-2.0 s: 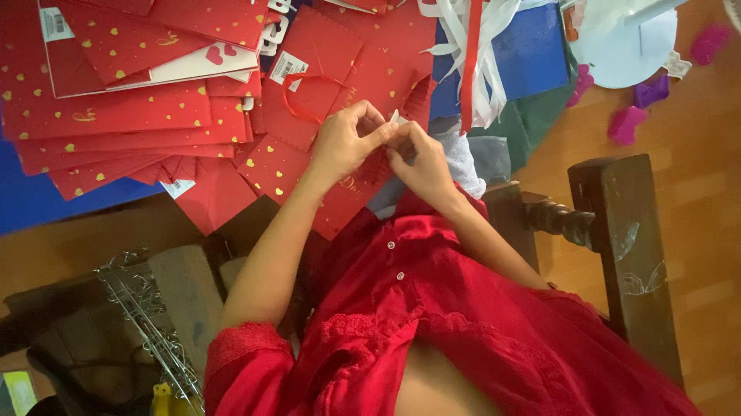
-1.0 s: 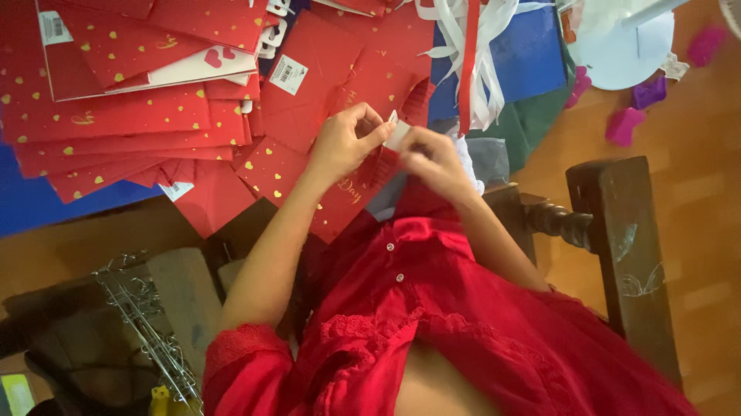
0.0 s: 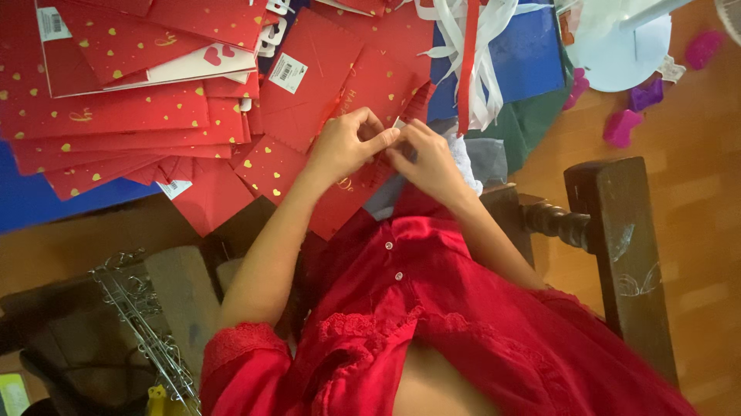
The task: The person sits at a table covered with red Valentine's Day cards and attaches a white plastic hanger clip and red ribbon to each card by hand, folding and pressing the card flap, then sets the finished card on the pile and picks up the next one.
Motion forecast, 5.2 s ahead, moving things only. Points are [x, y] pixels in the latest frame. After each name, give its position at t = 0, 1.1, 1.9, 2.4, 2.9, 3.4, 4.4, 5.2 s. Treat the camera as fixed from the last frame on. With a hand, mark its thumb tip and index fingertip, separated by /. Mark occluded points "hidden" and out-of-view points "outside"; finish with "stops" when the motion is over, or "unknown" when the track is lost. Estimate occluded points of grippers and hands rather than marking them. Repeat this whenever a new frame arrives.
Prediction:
red ribbon: [337, 106] [311, 133] [362, 139] [398, 143] [401, 138] [404, 133] hidden hidden
left hand: [398, 133]/[380, 137] [395, 130]/[378, 137] [394, 130]/[377, 137] [393, 129]/[378, 137] [396, 130]/[378, 136] [395, 129]/[379, 136] [384, 141]/[386, 141] [375, 148]/[376, 140]
right hand: [389, 154]/[397, 145] [389, 157]/[395, 147] [388, 160]/[394, 148] [411, 136]/[412, 130] [391, 152]/[397, 145] [393, 149]/[401, 132] [394, 153]/[394, 144] [386, 162]/[390, 148]

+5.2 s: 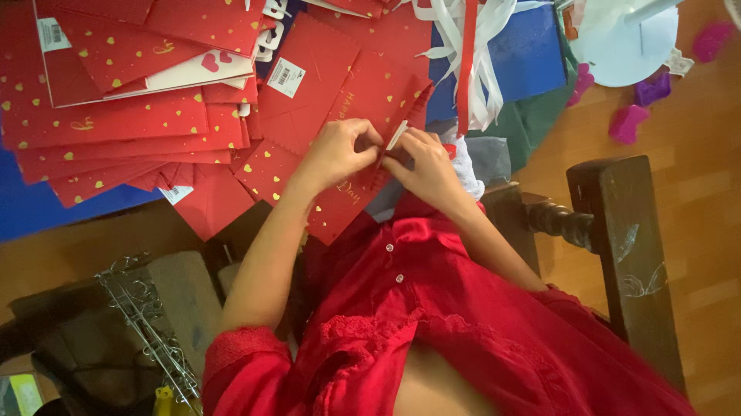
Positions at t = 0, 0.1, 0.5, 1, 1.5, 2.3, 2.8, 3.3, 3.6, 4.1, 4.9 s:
red Valentine's gift bag with gold hearts: [340, 101] [340, 101] [340, 100] [340, 100] [342, 99] [344, 91] [351, 97] [451, 12] hidden hidden hidden
red Valentine's gift bag with gold hearts: [318, 181] [318, 181] [318, 181] [318, 181] [318, 181] [318, 181] [318, 181] [327, 151] [326, 150] stops
red ribbon: hidden hidden hidden hidden [470, 133] [443, 53] stops
left hand: [375, 150]/[376, 142] [375, 149]/[376, 143] [373, 154]/[373, 150] [384, 169]/[375, 137] [374, 150]/[374, 140] [372, 119]/[371, 111] [403, 150]/[408, 135] [384, 124]/[380, 122] [377, 125]/[375, 121] [356, 128]/[356, 125] [373, 122]/[359, 125]
right hand: [386, 163]/[390, 149] [385, 165]/[391, 150] [390, 161]/[390, 147] [395, 160]/[397, 148] [499, 55]/[495, 57] [409, 119]/[425, 72] [435, 106]/[438, 78] [522, 2]/outside [424, 59]/[419, 41] [388, 112]/[389, 94] [393, 115]/[390, 118]

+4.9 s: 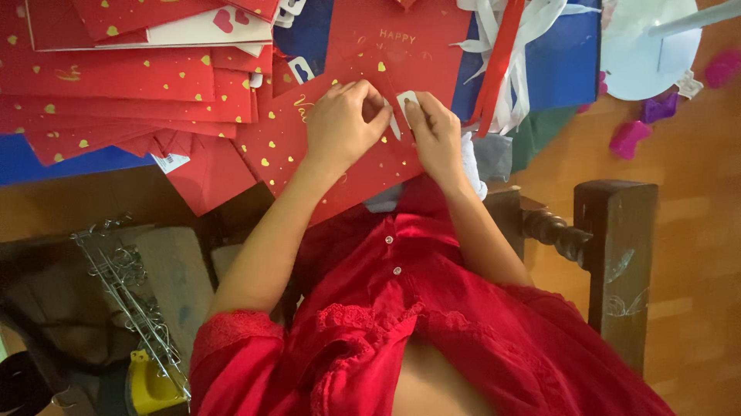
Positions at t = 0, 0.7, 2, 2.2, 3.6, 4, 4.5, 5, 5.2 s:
red Valentine's gift bag with gold hearts: [332, 136] [336, 137] [340, 133] [363, 140] [353, 149] [352, 141] [367, 146] [351, 151] [350, 151]
white ribbon: [394, 125] [391, 123] [401, 137] [417, 147] [377, 144] [376, 148] [397, 138] [386, 149] [385, 153]
left hand: [387, 108]/[373, 109] [388, 112]/[376, 117] [396, 113]/[385, 115] [407, 129]/[397, 130] [385, 108]/[380, 108] [388, 116]/[379, 118] [389, 114]/[380, 115] [397, 116]/[388, 108] [394, 121]/[385, 113]
right hand: [409, 104]/[405, 106] [412, 101]/[404, 99] [425, 111]/[416, 110] [449, 123]/[438, 122] [396, 113]/[397, 104] [400, 115]/[403, 114] [422, 111]/[416, 102] [406, 116]/[402, 107] [405, 117]/[402, 108]

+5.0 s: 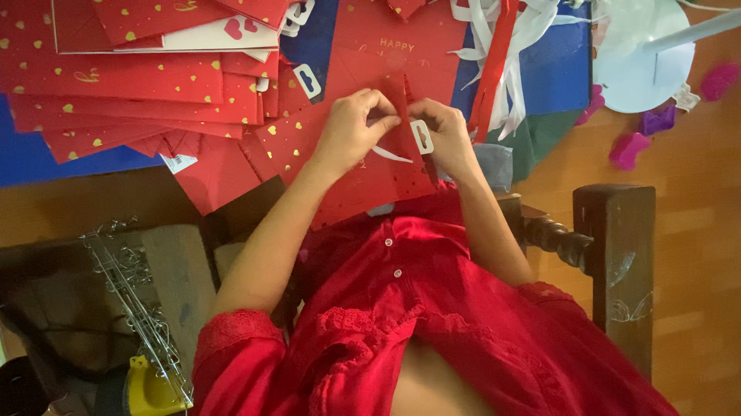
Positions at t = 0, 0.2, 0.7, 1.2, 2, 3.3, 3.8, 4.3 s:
red Valentine's gift bag with gold hearts: [353, 154] [352, 154] [346, 151] [347, 150] [348, 150] [357, 158] [366, 153] [358, 115]
white ribbon: [387, 154] [387, 158] [379, 160] [377, 160] [371, 178] [363, 187] [389, 66] [444, 74]
left hand: [398, 122]/[389, 115] [395, 126]/[387, 120] [396, 122]/[387, 116] [393, 110]/[382, 107] [397, 113]/[393, 109] [381, 134]/[403, 105] [395, 104]/[400, 89] [431, 157]/[426, 128]
right hand: [407, 123]/[403, 114] [406, 124]/[403, 115] [404, 121]/[401, 113] [408, 120]/[403, 112] [406, 117]/[402, 108] [407, 120]/[406, 108] [419, 118]/[419, 110] [436, 92]/[434, 83]

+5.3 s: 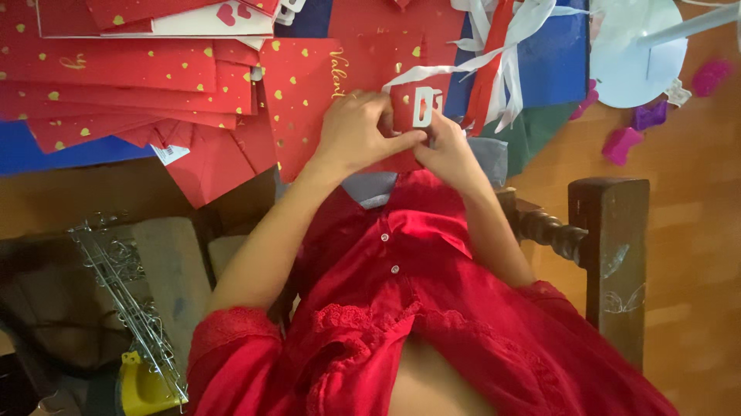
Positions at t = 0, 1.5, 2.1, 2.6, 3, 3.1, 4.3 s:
white ribbon: [434, 70] [404, 82] [392, 100] [437, 100] [408, 126] [404, 130] hidden
left hand: [417, 139]/[383, 128] [397, 115]/[358, 131] [403, 123]/[379, 129] [400, 121]/[378, 126] [403, 127]/[383, 130] [402, 132]/[383, 138] [399, 134]/[380, 133]
right hand: [416, 142]/[407, 122] [421, 110]/[424, 101] [408, 124]/[411, 119] [452, 98]/[461, 82] [404, 132]/[408, 121] [406, 134]/[411, 127] [402, 139]/[403, 124]

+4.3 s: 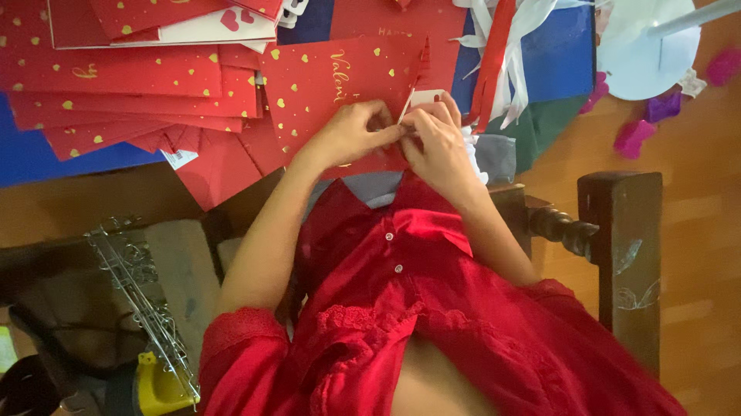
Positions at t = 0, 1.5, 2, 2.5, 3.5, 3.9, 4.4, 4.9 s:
red Valentine's gift bag with gold hearts: [347, 107] [337, 112] [338, 111] [337, 102] [359, 92] [357, 95] stops
left hand: [404, 133]/[385, 132] [405, 139]/[383, 126] [395, 126]/[382, 123] [376, 107]/[366, 109] [404, 106]/[396, 96] [407, 109]/[398, 106] [391, 110]/[388, 105] [388, 122]/[383, 118]
right hand: [407, 138]/[408, 123] [414, 137]/[408, 128] outside [432, 120]/[409, 99] [451, 99]/[434, 88] [422, 109]/[418, 85] [410, 118]/[405, 92] [408, 116]/[408, 96]

